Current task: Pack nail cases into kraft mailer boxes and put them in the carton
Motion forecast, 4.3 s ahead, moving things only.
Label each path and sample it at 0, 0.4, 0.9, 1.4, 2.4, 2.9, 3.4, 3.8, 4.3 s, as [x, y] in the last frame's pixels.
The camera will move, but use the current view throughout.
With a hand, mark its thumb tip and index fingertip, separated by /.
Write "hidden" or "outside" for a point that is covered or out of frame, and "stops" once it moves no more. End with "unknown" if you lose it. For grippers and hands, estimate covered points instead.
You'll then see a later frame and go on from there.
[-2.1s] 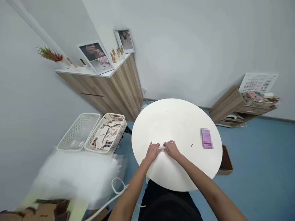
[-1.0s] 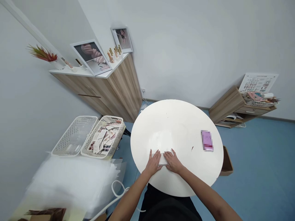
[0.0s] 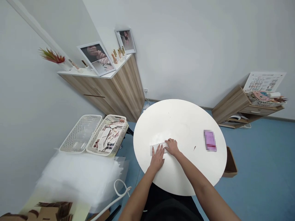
nail case wrapped in white foam: [159, 147] [162, 148] [158, 145] [156, 150] [161, 146] [160, 143] [161, 140] stops
left hand: [163, 158]/[166, 148] [163, 159]/[165, 148] [157, 159]/[164, 148] [152, 155]/[151, 153] [164, 155]/[164, 148] [160, 157]/[165, 148] [158, 140]/[160, 135] [158, 137]/[159, 132] [130, 167]/[133, 161]
right hand: [165, 147]/[165, 142] [172, 149]/[176, 148] [166, 154]/[163, 152] [165, 159]/[161, 153] [168, 154]/[163, 150] [166, 147]/[161, 144] [167, 143]/[164, 141] [164, 151]/[159, 141] [162, 145]/[159, 140]

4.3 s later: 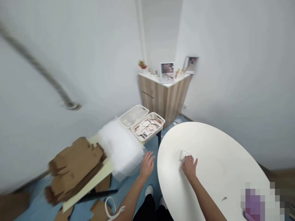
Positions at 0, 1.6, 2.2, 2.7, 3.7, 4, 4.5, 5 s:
kraft mailer box: hidden [75, 172] [60, 157] [170, 157] [201, 193] [203, 191] [203, 191] [200, 182]
left hand: [151, 161]/[155, 158] [70, 186]/[71, 188] [52, 173]/[59, 166] [157, 174]/[167, 171] [183, 198]/[189, 196] [193, 206]/[199, 207] [195, 205]/[201, 209] [202, 204]/[207, 198]

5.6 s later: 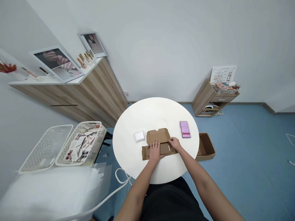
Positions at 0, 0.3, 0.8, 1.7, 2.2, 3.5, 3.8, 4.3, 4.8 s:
left hand: [164, 155]/[160, 140] [164, 155]/[160, 141] [163, 156]/[160, 141] [161, 156]/[158, 141] [161, 158]/[158, 141] [158, 153]/[156, 141] [150, 154]/[149, 157] [155, 156]/[156, 158] [151, 149]/[153, 148]
right hand: [170, 140]/[169, 143] [171, 144]/[171, 146] [174, 147]/[174, 150] [177, 144]/[177, 144] [171, 144]/[170, 149] [166, 158]/[162, 141] stops

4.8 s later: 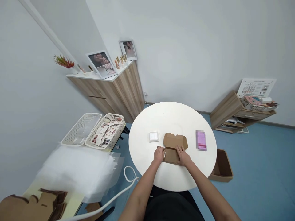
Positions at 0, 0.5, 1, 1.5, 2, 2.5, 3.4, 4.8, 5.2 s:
nail case wrapped in white foam: [153, 136] [153, 136] [153, 136] [153, 136] [154, 137] [168, 144] [169, 146] hidden hidden
kraft mailer box: [174, 149] [174, 149] [174, 148] [174, 144] [171, 139] [172, 138] [172, 140] [171, 154] [173, 147]
left hand: [163, 151]/[165, 151] [159, 152]/[160, 153] [166, 153]/[165, 152] [162, 144]/[163, 144] [154, 137]/[152, 134] [166, 141]/[167, 139] [164, 128]/[160, 125] [162, 165]/[164, 153] [163, 146]/[164, 144]
right hand: [179, 163]/[175, 146] [178, 163]/[176, 146] [177, 163]/[175, 146] [175, 158]/[175, 141] [173, 152]/[174, 137] [172, 153]/[174, 139] [183, 130]/[183, 131] [183, 167]/[180, 153] [185, 147]/[182, 143]

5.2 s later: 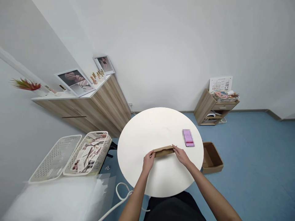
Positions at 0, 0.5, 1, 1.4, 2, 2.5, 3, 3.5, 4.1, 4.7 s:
kraft mailer box: [164, 152] [163, 151] [162, 151] [161, 152] [190, 160] [249, 181] [240, 155] [214, 144] [196, 145] [200, 144]
left hand: [154, 153]/[154, 150] [154, 148]/[153, 150] [154, 157]/[154, 147] [153, 159]/[154, 149] [181, 162]/[185, 156] [237, 181]/[237, 172] [221, 162]/[217, 157] [207, 158]/[205, 152] [204, 160]/[201, 152] [210, 156]/[208, 153]
right hand: [175, 149]/[171, 145] [170, 148]/[170, 147] [173, 155]/[169, 145] [171, 157]/[168, 147] [199, 169]/[199, 159] [267, 192]/[260, 181] [249, 159]/[243, 153] [218, 146]/[215, 142] [200, 146]/[198, 143] [207, 149]/[203, 145]

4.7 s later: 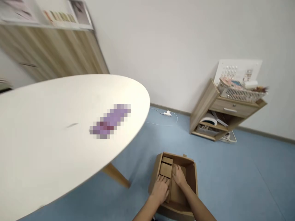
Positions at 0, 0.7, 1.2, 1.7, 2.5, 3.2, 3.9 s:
left hand: [169, 191]/[170, 181] outside/[20, 212] unknown
right hand: [174, 174]/[172, 164] outside outside unknown

